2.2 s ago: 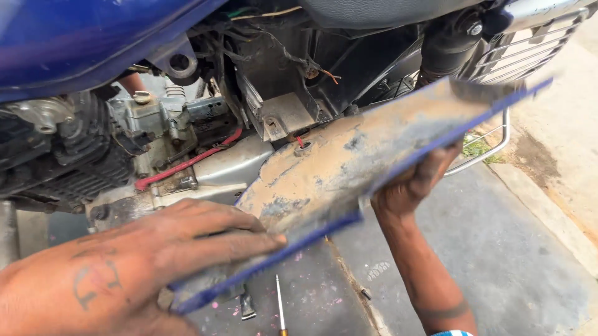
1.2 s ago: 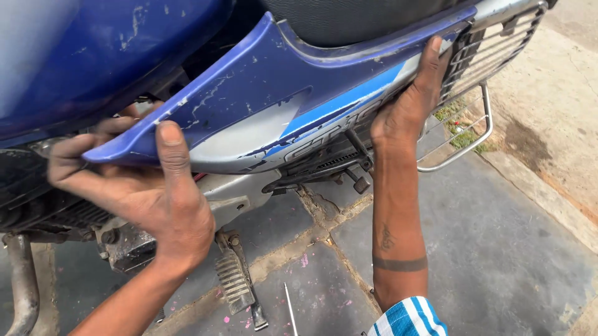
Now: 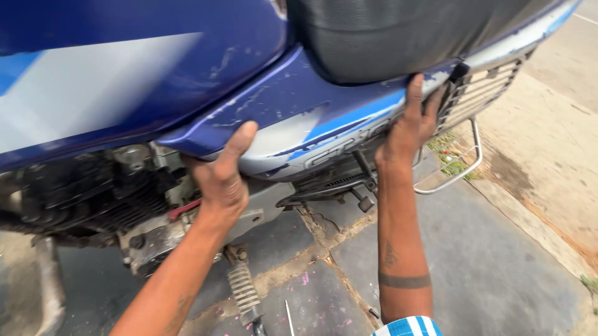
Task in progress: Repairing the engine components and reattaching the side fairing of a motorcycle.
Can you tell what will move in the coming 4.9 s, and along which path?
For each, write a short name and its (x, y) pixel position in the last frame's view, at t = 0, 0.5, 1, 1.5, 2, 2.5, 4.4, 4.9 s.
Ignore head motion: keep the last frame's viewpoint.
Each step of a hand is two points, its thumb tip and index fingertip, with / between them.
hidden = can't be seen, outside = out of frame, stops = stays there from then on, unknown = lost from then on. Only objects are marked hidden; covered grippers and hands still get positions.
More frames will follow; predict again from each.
blue and silver side fairing panel: (299, 121) (269, 119) (271, 128) (274, 139) (259, 134) stops
orange-handled screwdriver: (291, 321) (291, 321) (305, 328) (367, 248) outside outside outside outside
left hand: (250, 131)/(212, 102) (232, 129)/(210, 107) unknown
right hand: (419, 80)/(438, 78) (399, 97)/(410, 84) outside (380, 282)/(366, 262) (517, 170)/(526, 148) (507, 158)/(518, 137) (546, 108)/(551, 114) (542, 108)/(527, 129)

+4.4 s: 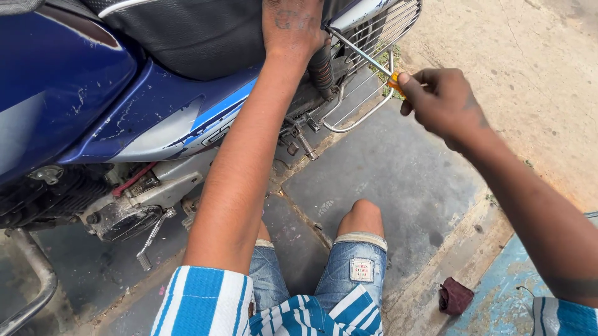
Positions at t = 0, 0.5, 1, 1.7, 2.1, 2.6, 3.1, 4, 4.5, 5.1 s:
orange-handled screwdriver: (381, 68) (367, 64) (362, 72) (352, 88) (350, 93) (342, 87) (302, 106) (323, 91) (322, 101) (358, 60)
right hand: (404, 70)/(415, 71) (395, 74)/(393, 89) (393, 87)/(405, 84) (385, 94)/(393, 104) (385, 98)/(397, 102) (388, 98)/(395, 109) (374, 102)/(384, 90) (381, 104)/(377, 86) (383, 92)/(392, 83) (409, 45)/(428, 45)

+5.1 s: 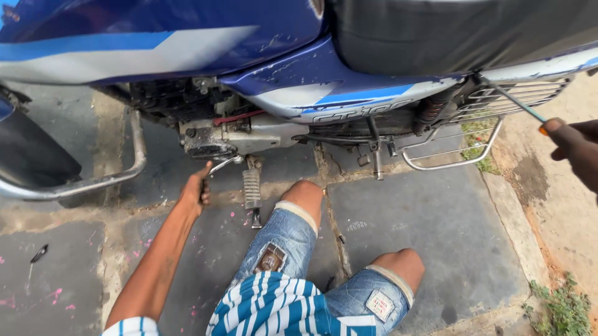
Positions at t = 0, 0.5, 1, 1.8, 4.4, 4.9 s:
orange-handled screwdriver: (531, 112) (507, 132) (499, 137) hidden outside (554, 139)
left hand: (207, 166)/(207, 185) (204, 165)/(199, 178) (185, 139)/(193, 171) (211, 155)/(178, 175) unknown
right hand: (543, 130)/(557, 140) (538, 152)/(544, 143) (499, 160)/(518, 152) unknown

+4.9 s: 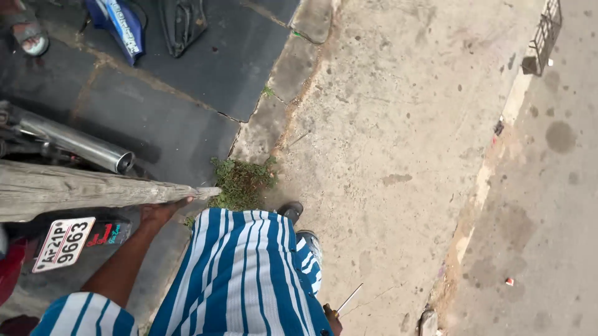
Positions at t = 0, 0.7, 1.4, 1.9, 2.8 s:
orange-handled screwdriver: (285, 245) (417, 104) (281, 10) (157, 189) (190, 202)
left hand: (185, 202)/(168, 192) (220, 198)/(212, 234) (270, 4)/outside (158, 182)/(170, 187) (181, 206)/(191, 207)

